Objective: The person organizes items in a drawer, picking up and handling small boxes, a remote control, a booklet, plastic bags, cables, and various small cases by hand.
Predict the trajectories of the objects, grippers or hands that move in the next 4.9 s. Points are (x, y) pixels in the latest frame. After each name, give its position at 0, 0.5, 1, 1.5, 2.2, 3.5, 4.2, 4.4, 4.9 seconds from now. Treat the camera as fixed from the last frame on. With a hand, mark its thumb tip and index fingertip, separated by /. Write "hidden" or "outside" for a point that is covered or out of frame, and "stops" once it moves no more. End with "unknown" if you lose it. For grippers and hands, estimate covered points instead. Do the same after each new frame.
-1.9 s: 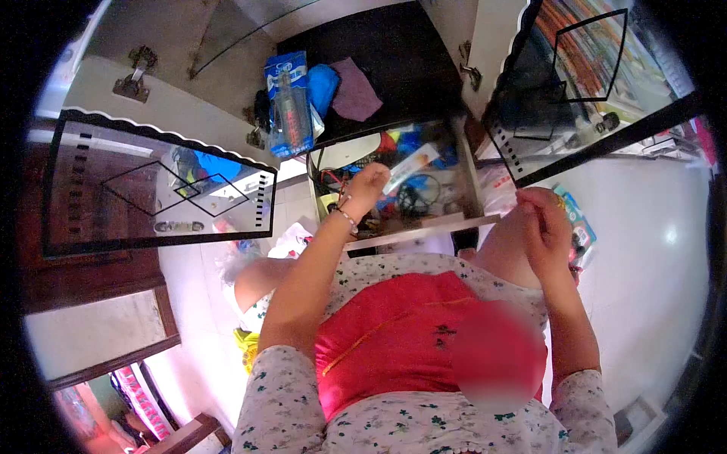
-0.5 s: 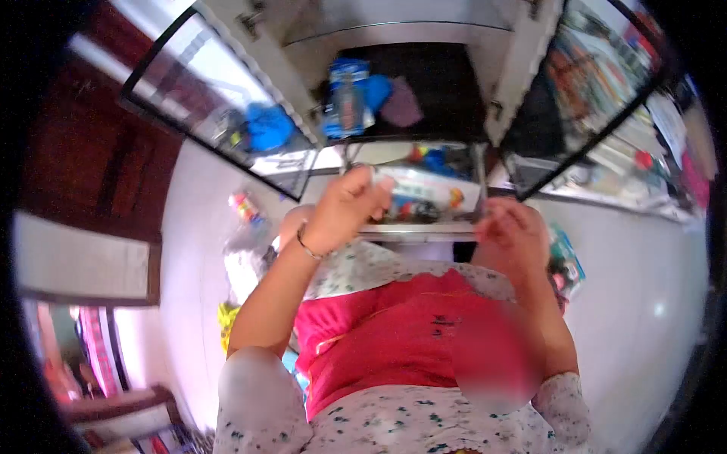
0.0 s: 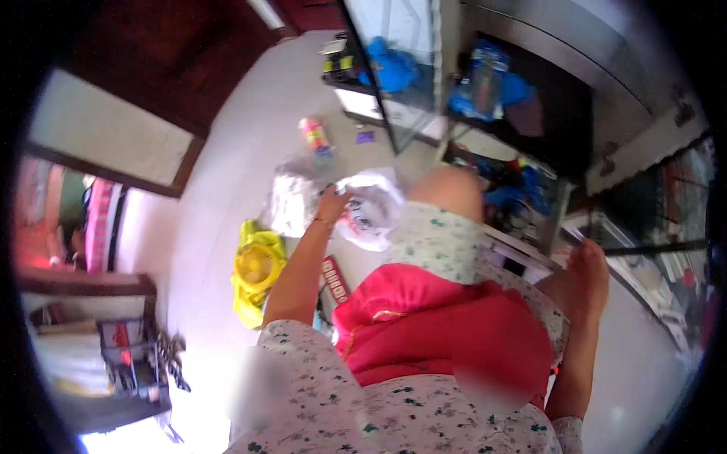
green and white medicine box: (524, 246) (524, 246) (524, 246) (524, 246) (539, 217) (554, 190) stops
left hand: (351, 191)/(344, 195) (469, 143)/(472, 132) (506, 169)/(509, 160) (527, 246)/(524, 242) (534, 214)/(533, 208) (538, 184)/(539, 180) (527, 189)/(540, 168) stops
right hand: (587, 248)/(582, 239) (579, 225)/(574, 219) (595, 202)/(588, 195) (601, 194)/(596, 188) (601, 194)/(596, 188) (573, 207)/(569, 201) (571, 209)/(581, 189) stops

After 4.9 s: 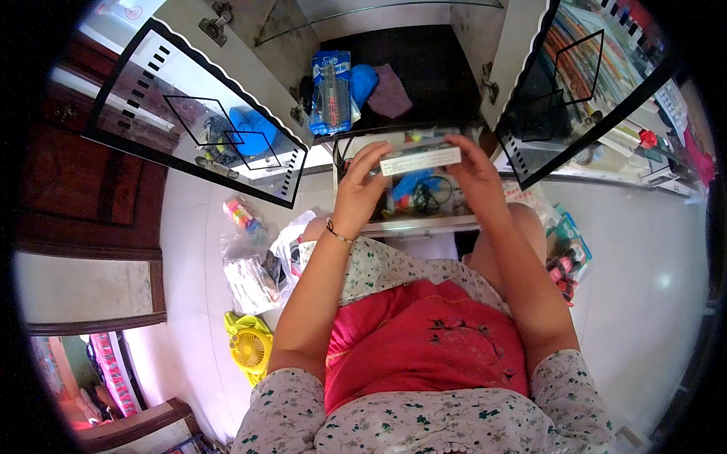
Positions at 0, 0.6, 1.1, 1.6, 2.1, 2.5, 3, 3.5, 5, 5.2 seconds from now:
green and white medicine box: (419, 159) (419, 159) (420, 160) (416, 154) (420, 149) (552, 239) hidden hidden hidden hidden
blue fabric strip: (410, 184) (410, 184) (410, 184) (410, 184) (410, 184) (410, 184) (410, 184) (410, 184) (410, 184) (434, 178)
left hand: (389, 177)/(389, 148) (390, 178)/(389, 148) (388, 177)/(389, 148) (386, 175)/(400, 156) (368, 156)/(373, 145) (374, 158)/(378, 147) (387, 162)/(389, 151) (395, 165)/(393, 158) (405, 162)/(402, 157) (432, 166)/(434, 156)
right hand: (449, 167)/(447, 139) (449, 166)/(447, 140) (448, 165)/(448, 139) (452, 159)/(444, 149) (452, 159)/(454, 137) (588, 242)/(586, 202) unknown

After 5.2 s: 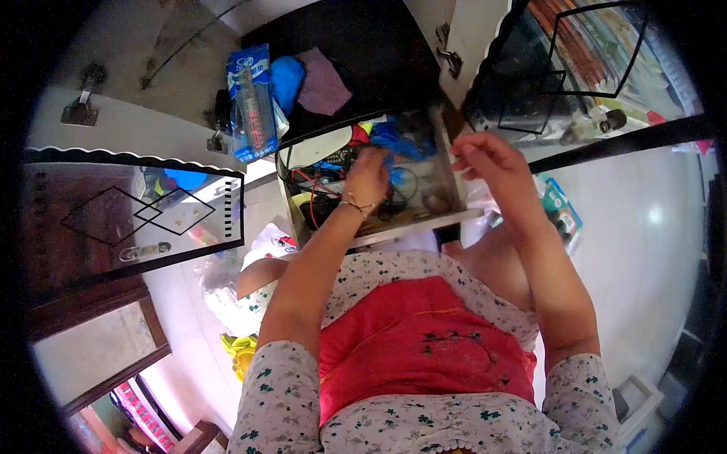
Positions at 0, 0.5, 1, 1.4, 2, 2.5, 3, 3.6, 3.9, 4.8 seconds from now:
round metal strainer: (435, 203) (424, 176) (414, 150) (376, 134) (359, 61) stops
white remote control: hidden (407, 155) hidden hidden hidden (430, 168) (422, 187) (413, 192) (388, 213) (388, 198)
left hand: (387, 166)/(387, 153) (438, 193)/(438, 185) (424, 163)/(420, 165) (376, 137)/(379, 133) (416, 170)/(421, 161) (414, 178)/(419, 167) (397, 201)/(397, 183) (362, 203)/(369, 183) (331, 203)/(336, 183) (386, 208)/(381, 185)
right hand: (469, 148)/(458, 145) (470, 151)/(460, 147) (461, 149)/(453, 145) (463, 146)/(453, 144) (479, 144)/(469, 142) (473, 143)/(463, 140) (454, 154)/(437, 150) (443, 157)/(434, 146) (423, 191)/(416, 169) (404, 215)/(393, 194)

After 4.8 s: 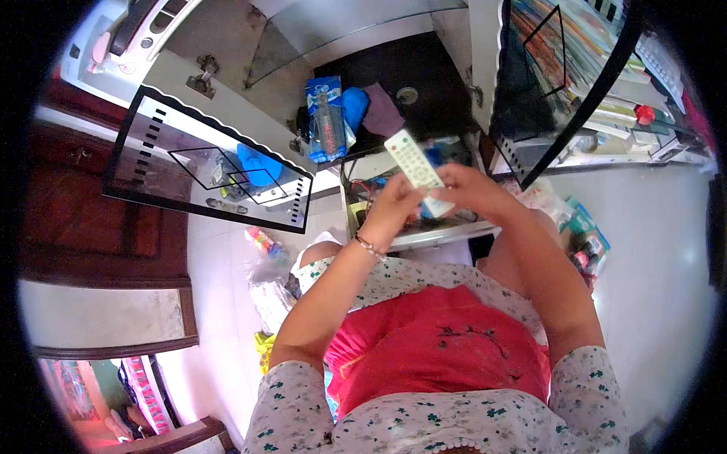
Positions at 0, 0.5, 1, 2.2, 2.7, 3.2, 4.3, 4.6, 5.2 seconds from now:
white remote control: (419, 173) (413, 164) (313, 118) stops
metal nail clipper: hidden hidden hidden hidden (455, 163) (457, 150) (474, 139) (469, 140) (458, 148)
left hand: (420, 190)/(418, 177) (416, 173)/(419, 165) (325, 141)/(323, 132) (454, 189)/(451, 179) (445, 169)/(449, 175) (450, 154)/(454, 161) (471, 148)/(469, 153) (464, 144)/(463, 145) (447, 150)/(446, 153)
right hand: (432, 192)/(426, 181) (438, 185)/(432, 176) (462, 155)/(457, 154) (487, 146)/(478, 147) (481, 143)/(474, 146) (469, 140)/(457, 143) (484, 134)/(476, 125) (480, 136)/(472, 131) (465, 151)/(458, 147)

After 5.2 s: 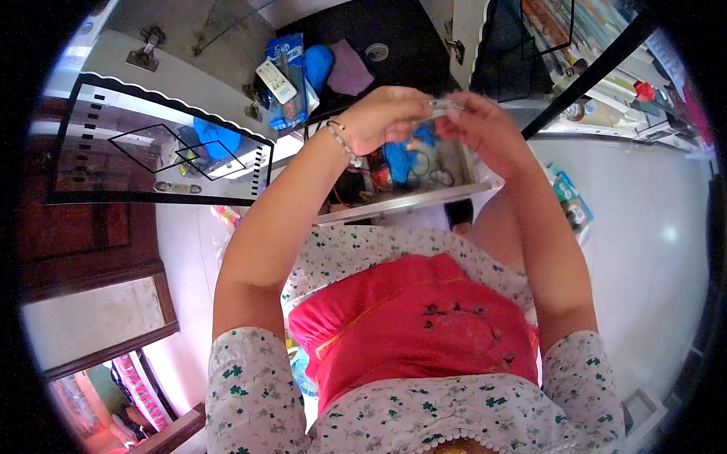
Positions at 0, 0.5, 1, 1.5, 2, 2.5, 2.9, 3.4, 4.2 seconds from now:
metal nail clipper: (443, 106) (444, 94) (455, 87) (443, 94) (416, 129) (411, 136) (421, 138) (435, 142) hidden
left hand: (430, 107)/(427, 111) (439, 107)/(434, 108) (425, 104)/(426, 104) (426, 122)/(427, 118) (411, 120)/(405, 123) (405, 122)/(402, 133) (413, 127)/(406, 142) (412, 130)/(409, 135) (404, 193)/(409, 192)
right hand: (451, 110)/(442, 105) (454, 103)/(447, 96) (460, 98)/(449, 99) (459, 99)/(433, 100) (422, 147)/(418, 123) (416, 146)/(411, 122) (416, 153)/(415, 144) (441, 155)/(440, 141) unknown

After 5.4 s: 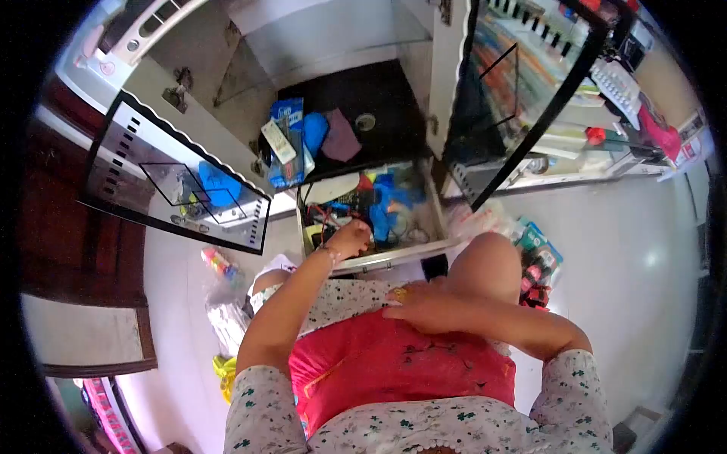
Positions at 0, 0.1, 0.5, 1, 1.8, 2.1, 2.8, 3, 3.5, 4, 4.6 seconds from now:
dark elastic hair tie: (417, 236) (417, 236) (417, 236) (417, 236) (362, 206) (333, 222) hidden hidden hidden hidden hidden
small clear bag with white contents: hidden hidden hidden hidden hidden hidden hidden (421, 229) (394, 215) (359, 198) (351, 191)
left hand: (370, 233)/(369, 234) (371, 233)/(369, 231) (398, 240)/(406, 233) (409, 244)/(410, 239) (341, 213)/(340, 203) (294, 238)/(292, 229) (250, 257)/(253, 254) (286, 224)/(295, 202) (315, 225)/(320, 208) (333, 210)/(332, 191) (330, 220)/(329, 184)
right hand: (401, 319)/(393, 312) (397, 313)/(386, 308) (395, 299)/(389, 295) (397, 294)/(395, 292) (386, 199)/(383, 183) (372, 207)/(368, 192) (410, 184)/(409, 179) (410, 198)/(409, 199) (426, 222)/(422, 212) (357, 200)/(355, 185) (363, 170)/(356, 168)

